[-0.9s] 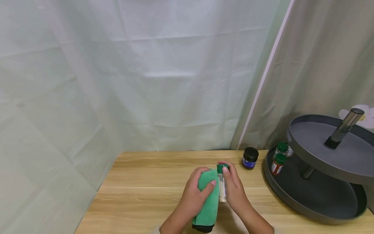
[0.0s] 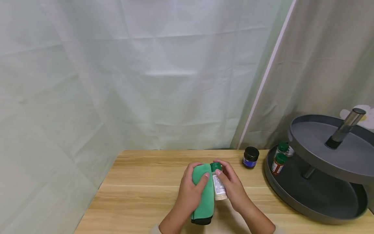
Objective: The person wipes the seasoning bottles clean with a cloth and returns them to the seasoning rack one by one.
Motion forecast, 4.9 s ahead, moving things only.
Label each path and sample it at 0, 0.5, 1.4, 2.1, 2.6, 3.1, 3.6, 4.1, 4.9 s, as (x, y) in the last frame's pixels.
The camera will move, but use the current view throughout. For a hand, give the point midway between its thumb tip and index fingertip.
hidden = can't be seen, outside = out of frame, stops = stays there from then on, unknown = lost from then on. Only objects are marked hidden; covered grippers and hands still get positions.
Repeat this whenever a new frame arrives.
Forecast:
green cleaning cloth: (203, 194) (209, 200) (204, 195) (210, 201) (209, 201) (201, 193) (208, 199) (208, 199) (206, 197)
green-capped bottle of pale seasoning: (219, 181) (225, 177) (219, 182) (226, 176) (225, 176) (217, 181) (224, 176) (224, 175) (221, 178)
left hand: (201, 169) (210, 175) (203, 170) (212, 178) (211, 177) (200, 169) (211, 179) (212, 179) (208, 175)
right hand: (209, 166) (217, 162) (212, 166) (220, 162) (222, 162) (210, 165) (220, 162) (221, 162) (214, 163)

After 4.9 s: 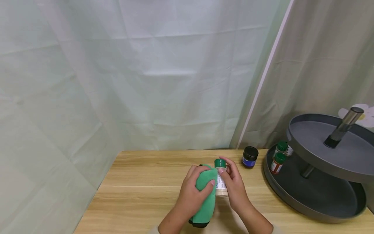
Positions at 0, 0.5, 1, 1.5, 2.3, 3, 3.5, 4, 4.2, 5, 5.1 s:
left hand: (207, 175) (210, 177) (199, 168) (211, 178) (202, 170) (211, 178) (210, 177) (201, 169) (205, 172) (206, 173) (203, 170)
right hand: (213, 163) (220, 161) (210, 165) (218, 163) (212, 163) (220, 159) (222, 159) (211, 165) (214, 163) (217, 161) (212, 164)

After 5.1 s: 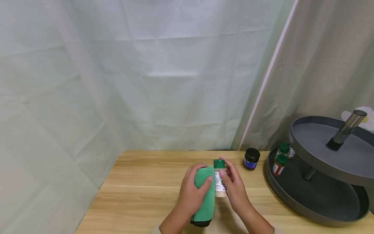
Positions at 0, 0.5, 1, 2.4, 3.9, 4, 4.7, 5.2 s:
green cleaning cloth: (205, 196) (207, 197) (212, 201) (207, 199) (209, 201) (209, 201) (208, 200) (207, 199)
green-capped bottle of pale seasoning: (220, 178) (222, 178) (233, 170) stops
left hand: (204, 171) (207, 173) (215, 181) (208, 175) (212, 179) (212, 179) (210, 178) (209, 177)
right hand: (214, 165) (211, 169) (225, 163) (227, 163) (228, 163) (228, 163) (225, 164) (225, 163)

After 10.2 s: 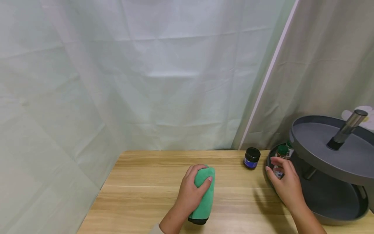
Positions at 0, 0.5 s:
right hand: (265, 163) (249, 154)

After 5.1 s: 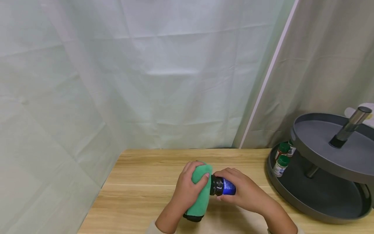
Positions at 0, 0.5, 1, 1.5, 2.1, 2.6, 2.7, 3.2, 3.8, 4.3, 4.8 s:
green cleaning cloth: (199, 192) (199, 193) (203, 196) (203, 196) (200, 193) (199, 192) (199, 192) (200, 193) (204, 191) (208, 196) (209, 199)
dark jar with black lid and blue label: (223, 186) (227, 180) (228, 176) (225, 182) (223, 189) (225, 186) (225, 185) (219, 180) (219, 179) (225, 174) (226, 171)
left hand: (202, 170) (202, 170) (207, 174) (207, 174) (203, 170) (198, 166) (197, 165) (194, 163) (196, 165) (207, 171) (210, 174)
right hand: (209, 189) (213, 181) (214, 175) (210, 182) (208, 191) (211, 187) (211, 186) (209, 180) (211, 172) (218, 164) (223, 161)

